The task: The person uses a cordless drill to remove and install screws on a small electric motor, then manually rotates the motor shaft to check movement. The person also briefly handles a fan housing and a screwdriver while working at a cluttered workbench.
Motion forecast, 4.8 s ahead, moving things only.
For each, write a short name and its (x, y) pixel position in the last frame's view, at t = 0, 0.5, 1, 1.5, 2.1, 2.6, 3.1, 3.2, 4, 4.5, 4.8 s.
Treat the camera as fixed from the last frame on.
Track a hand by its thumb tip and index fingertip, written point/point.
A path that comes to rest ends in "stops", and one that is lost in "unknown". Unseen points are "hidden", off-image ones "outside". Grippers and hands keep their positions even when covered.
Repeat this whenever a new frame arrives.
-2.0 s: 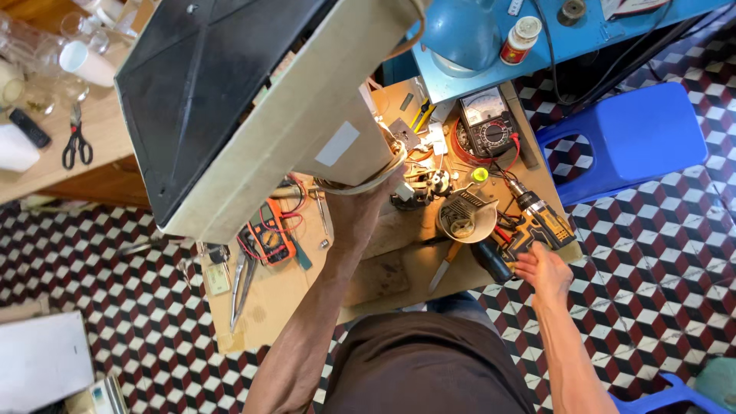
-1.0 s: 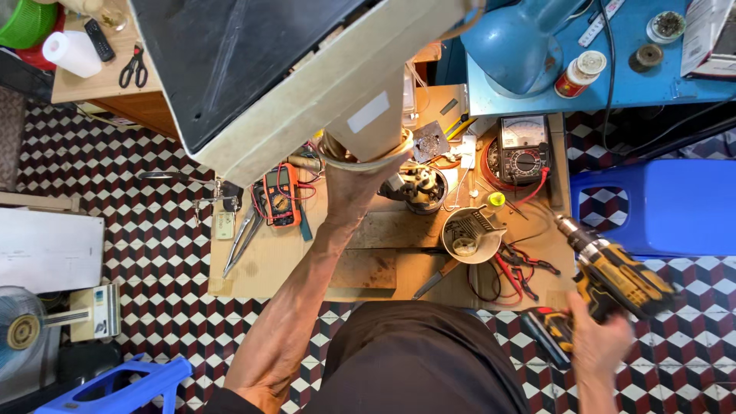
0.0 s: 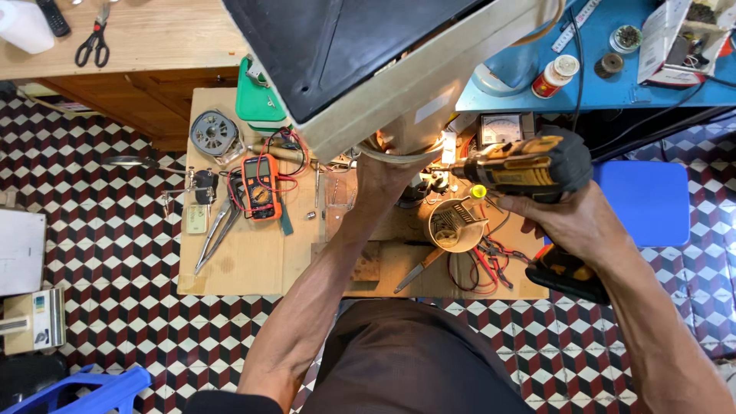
beige table fan body with exposed motor: (397, 86) (404, 97) (409, 99) (406, 101) (411, 98) (410, 96) (398, 94) (390, 93) (412, 108) stops
yellow and black cordless drill: (546, 190) (538, 179) (528, 175) (528, 175) (527, 172) (521, 168) (506, 150) (504, 140) (510, 156) (511, 153) (512, 149)
left hand: (427, 155)/(413, 125) (436, 166)/(415, 142) (437, 167)/(417, 141) (437, 167)/(417, 139) (437, 165)/(415, 137) (436, 165)/(414, 135) (433, 163)/(410, 132) (432, 162)/(409, 131) (409, 173)/(423, 158) (405, 163)/(438, 160) (404, 167)/(435, 161)
right hand: (501, 203)/(510, 174) (492, 194)/(498, 173) (485, 191)/(494, 179) (482, 192)/(493, 178) (479, 190)/(492, 178) (480, 190)/(489, 168) (474, 186)/(487, 178) (473, 178)/(481, 170) (493, 191)/(502, 186) (487, 188)/(494, 167) (484, 187)/(490, 172)

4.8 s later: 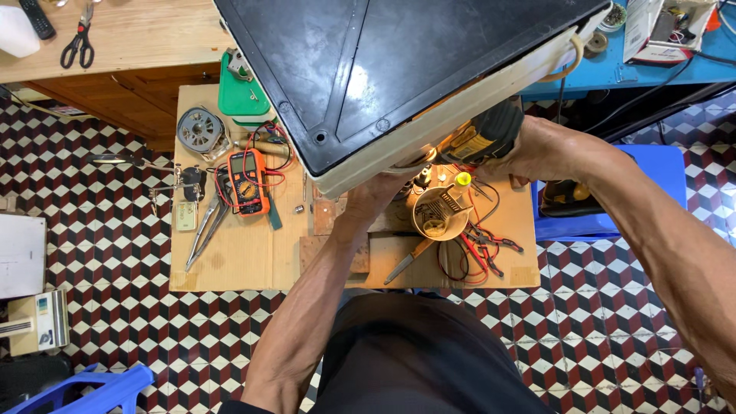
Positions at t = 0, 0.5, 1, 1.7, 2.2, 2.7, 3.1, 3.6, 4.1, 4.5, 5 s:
beige table fan body with exposed motor: (400, 94) (402, 100) (399, 107) (404, 107) (414, 112) (400, 115) (399, 115) (350, 91) (217, 125) (172, 193) (286, 219)
yellow and black cordless drill: (500, 138) (504, 142) (499, 144) (504, 148) (518, 148) (522, 184) (552, 210) (598, 293) (519, 262) (512, 256) (473, 258)
left hand: (395, 158)/(425, 152) (399, 157)/(430, 153) (399, 161)/(430, 156) (390, 166)/(427, 155) (392, 169)/(413, 156) (402, 180)/(405, 157) (406, 182)/(399, 156) (417, 158)/(381, 130) (324, 146)/(289, 137) (228, 183)/(239, 171) (236, 204)/(284, 193)
right hand: (471, 178)/(479, 162) (472, 174)/(476, 158) (488, 179)/(490, 160) (511, 167)/(486, 140) (498, 174)/(487, 159) (466, 182)/(471, 178) (469, 176)/(482, 179) (579, 286)/(583, 270) (519, 249)/(508, 247) (506, 266)/(514, 248) (352, 271)/(387, 137)

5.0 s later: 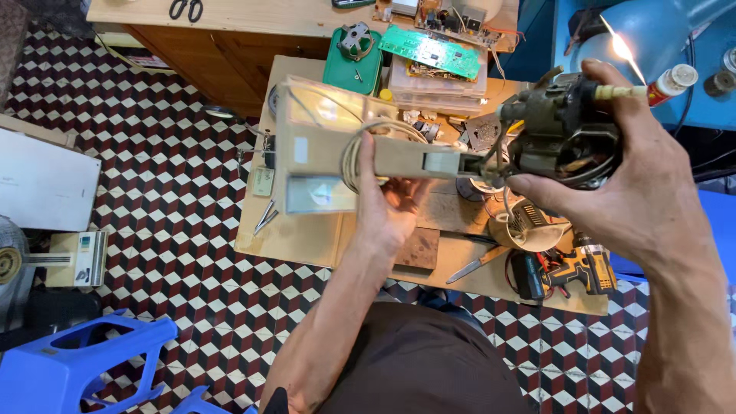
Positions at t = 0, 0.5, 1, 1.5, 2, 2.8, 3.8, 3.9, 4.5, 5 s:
beige table fan body with exposed motor: (425, 155) (395, 189) (370, 189) (377, 169) (407, 162) (397, 171) stops
left hand: (365, 142)/(397, 146) (370, 186)/(409, 186) (358, 200)/(388, 228) (371, 191)/(351, 160) (448, 194)/(439, 182) (463, 159)/(471, 143) (467, 139)/(474, 135) (467, 158)/(474, 142) (464, 142)/(464, 144) (450, 183)/(445, 175)
right hand: (519, 194)/(593, 65) (408, 195)/(422, 109) (349, 179)/(367, 84) (472, 162)/(472, 150) (491, 139)/(486, 169) (511, 139)/(489, 159) (524, 136)/(493, 163) (526, 133)/(496, 160) (489, 161)/(488, 151) (479, 141)/(486, 169)

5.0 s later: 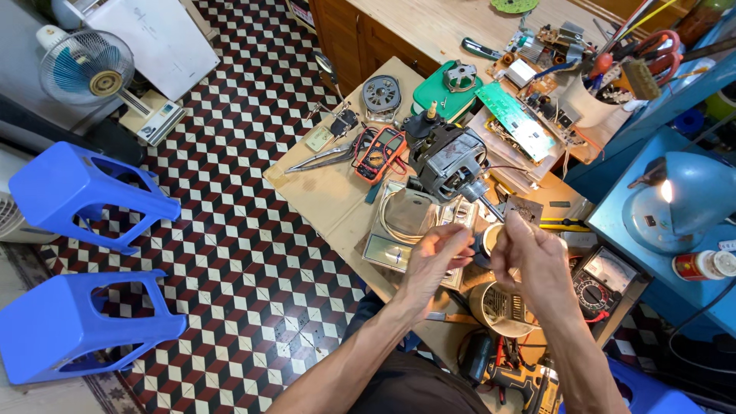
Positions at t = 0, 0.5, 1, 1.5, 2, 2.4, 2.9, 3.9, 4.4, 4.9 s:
beige table fan body with exposed motor: (428, 198) (430, 201) (425, 202) (429, 202) (428, 201) (428, 200) (422, 201) (421, 191) (414, 190) (408, 191)
left hand: (463, 235)/(464, 230) (421, 218)/(416, 207) (484, 199)/(398, 135) (480, 215)/(386, 134) (485, 210)/(403, 123) (484, 211)/(403, 123) (486, 216)/(399, 134) (431, 202)/(399, 130) stops
right hand: (511, 217)/(502, 245) (506, 226)/(499, 235) (497, 229)/(507, 224) (499, 235)/(502, 237) (496, 237)/(493, 234) (499, 233)/(492, 235) (524, 228)/(506, 258) (517, 247)/(487, 274) (506, 254)/(492, 273) (502, 246)/(490, 265)

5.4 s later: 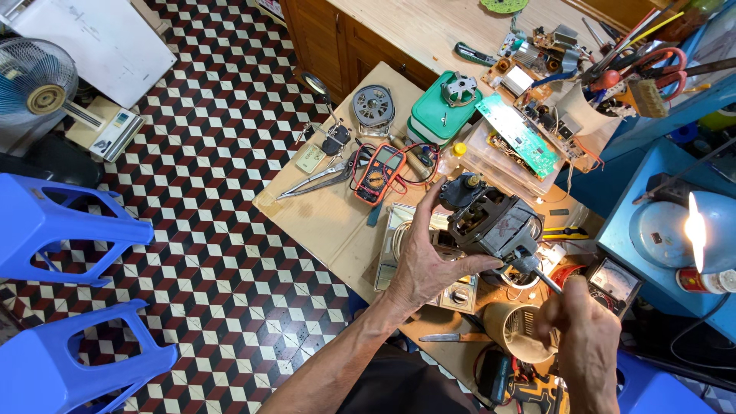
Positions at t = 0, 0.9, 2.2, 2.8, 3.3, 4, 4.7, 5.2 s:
left hand: (497, 270)/(443, 182) (481, 299)/(473, 283) (562, 269)/(561, 275) (557, 261)/(567, 262) (563, 263)/(571, 264) (507, 231)/(458, 172) (501, 260)/(463, 175) (506, 251)/(445, 173)
right hand: (576, 282)/(546, 314) (564, 291)/(545, 304) (507, 185)/(506, 169) (471, 160)/(483, 154) (478, 170)/(489, 160) (489, 178)/(499, 174) (502, 179)/(498, 176) (579, 153)/(574, 156)

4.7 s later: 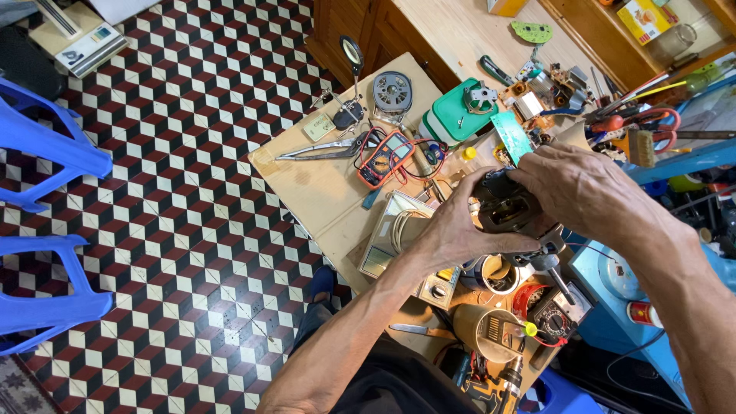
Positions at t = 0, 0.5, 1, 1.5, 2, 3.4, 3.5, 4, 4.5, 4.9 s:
beige table fan body with exposed motor: (460, 230) (468, 232) (478, 244) stops
left hand: (527, 251)/(495, 171) (527, 246)/(480, 165) (564, 293)/(570, 277) (556, 274)/(546, 276) (573, 274)/(553, 287) (561, 281)/(565, 271) (560, 272)/(558, 268) (557, 279)/(563, 268) (557, 279)/(560, 271) (562, 280)/(561, 281)
right hand: (532, 181)/(527, 178) (614, 169)/(603, 172) (558, 292)/(553, 284) (566, 298)/(548, 296) (570, 293)/(539, 299) (599, 295)/(558, 297) (598, 294)/(558, 298) (607, 298)/(561, 304) (609, 301)/(564, 302) (602, 300)/(557, 302)

